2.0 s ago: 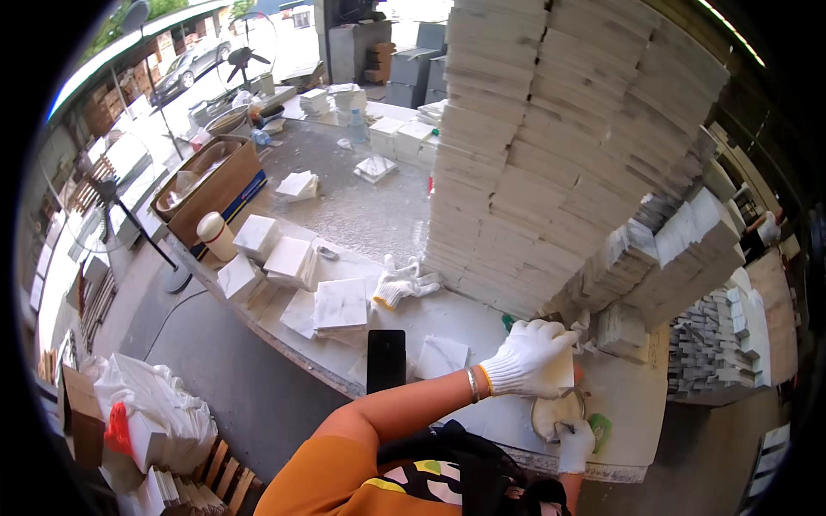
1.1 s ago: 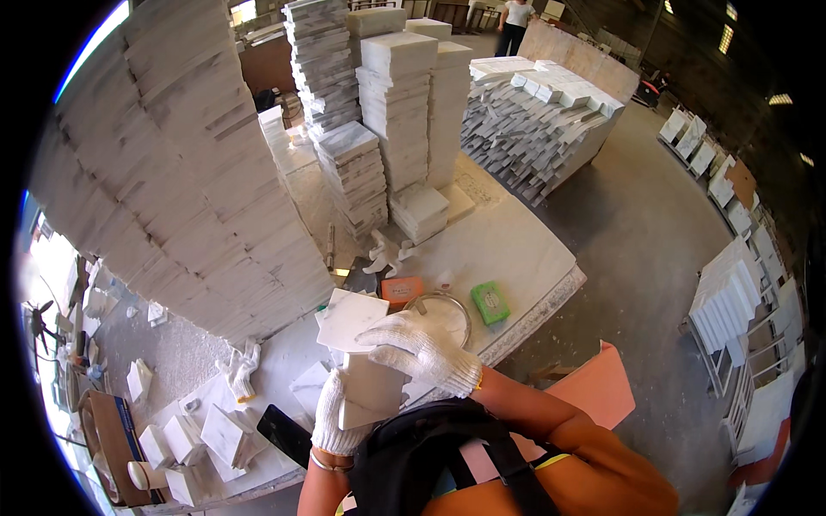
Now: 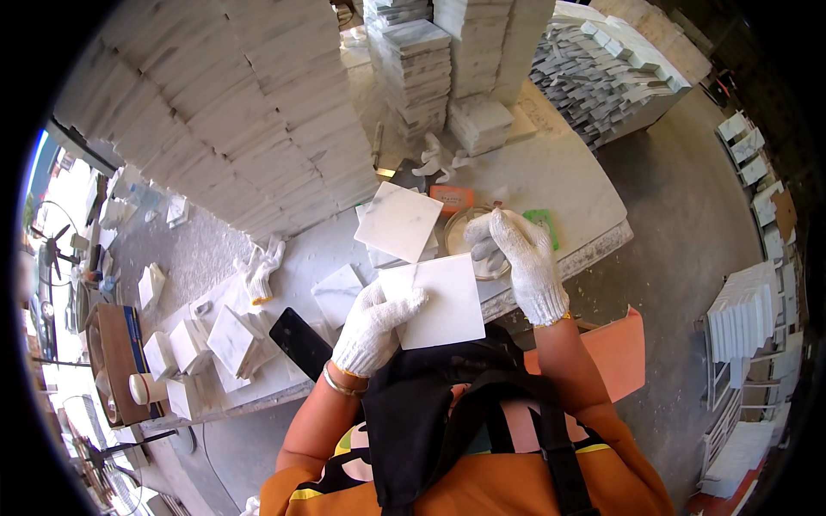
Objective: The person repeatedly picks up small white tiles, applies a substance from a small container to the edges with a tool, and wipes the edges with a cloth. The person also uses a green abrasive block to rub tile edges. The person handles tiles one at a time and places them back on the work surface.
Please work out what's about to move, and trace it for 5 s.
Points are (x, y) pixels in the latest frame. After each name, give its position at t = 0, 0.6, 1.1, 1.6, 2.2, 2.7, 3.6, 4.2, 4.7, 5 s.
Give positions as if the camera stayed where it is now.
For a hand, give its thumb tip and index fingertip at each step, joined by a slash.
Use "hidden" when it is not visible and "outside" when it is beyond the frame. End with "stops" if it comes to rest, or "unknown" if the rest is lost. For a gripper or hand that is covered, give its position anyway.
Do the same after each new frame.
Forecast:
white marble tile with grey vein: (434, 301) (430, 302) (430, 304) (438, 292) (420, 291) (432, 297) (453, 266) (457, 260) (470, 245) (474, 245)
left hand: (419, 297)/(425, 272) (413, 294)/(421, 274) (420, 299)/(423, 278) (433, 318)/(427, 289) (403, 288)/(407, 264) (413, 286)/(418, 266) (382, 246)/(410, 240) (406, 250)/(430, 240) (423, 268)/(441, 256) (410, 267)/(426, 250)
right hand: (493, 217)/(471, 227) (488, 219)/(476, 200) (464, 239)/(458, 208) (472, 239)/(459, 210) (497, 235)/(492, 210) (455, 268)/(446, 226) (481, 250)/(468, 231) (488, 243)/(473, 227) (505, 230)/(490, 216) (506, 232)/(492, 216)

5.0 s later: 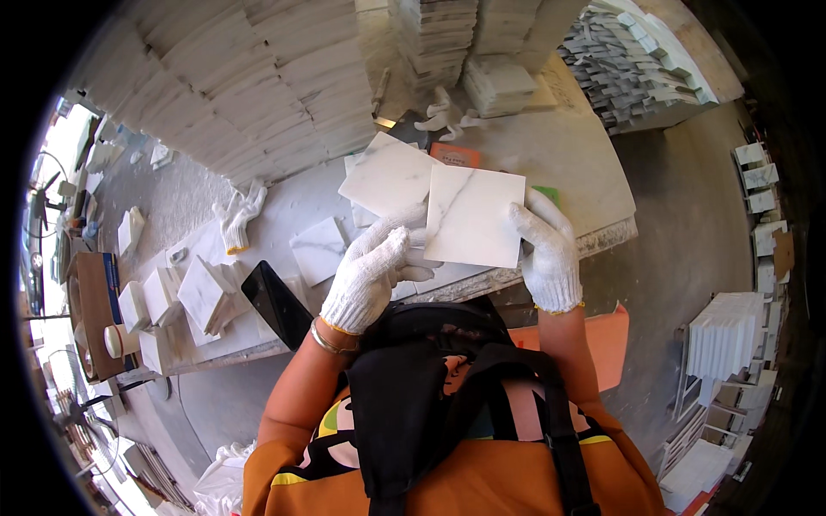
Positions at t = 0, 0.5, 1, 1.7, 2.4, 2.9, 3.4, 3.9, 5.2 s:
white marble tile with grey vein: (475, 217) (440, 227) (430, 210) (467, 256) (457, 254) (442, 252) stops
thin metal scraper blade: hidden hidden hidden hidden (502, 229) (477, 226) (501, 226) stops
left hand: (399, 232)/(420, 213) (396, 206)/(409, 194) (381, 205)/(393, 189) (444, 251)/(448, 234) (439, 245)/(448, 235) (424, 243)/(433, 231) (422, 241)/(430, 229) (425, 241)/(433, 228) (422, 240)/(425, 228)
right hand: (514, 208)/(500, 187) (496, 195)/(468, 178) (454, 244)/(451, 199) (526, 208)/(502, 205) (502, 234)/(509, 223) (484, 231)/(475, 225) (500, 235)/(495, 225) (504, 239)/(507, 228) (509, 234)/(512, 230)

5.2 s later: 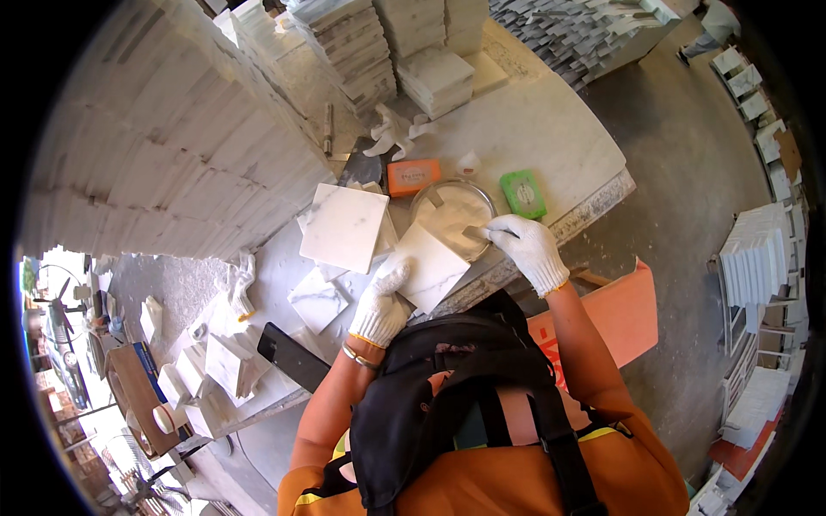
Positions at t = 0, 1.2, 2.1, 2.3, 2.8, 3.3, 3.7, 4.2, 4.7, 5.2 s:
left hand: (404, 265)/(407, 250) (411, 254)/(423, 240) (414, 256)/(424, 242) stops
right hand: (491, 232)/(495, 227) (500, 237)/(492, 227) (502, 233)/(497, 222) (505, 244)/(498, 234) (496, 231)/(491, 220) (495, 229)/(494, 224) (491, 231)/(487, 225) (498, 242)/(490, 230) (504, 240)/(498, 227) (493, 242)/(489, 230)

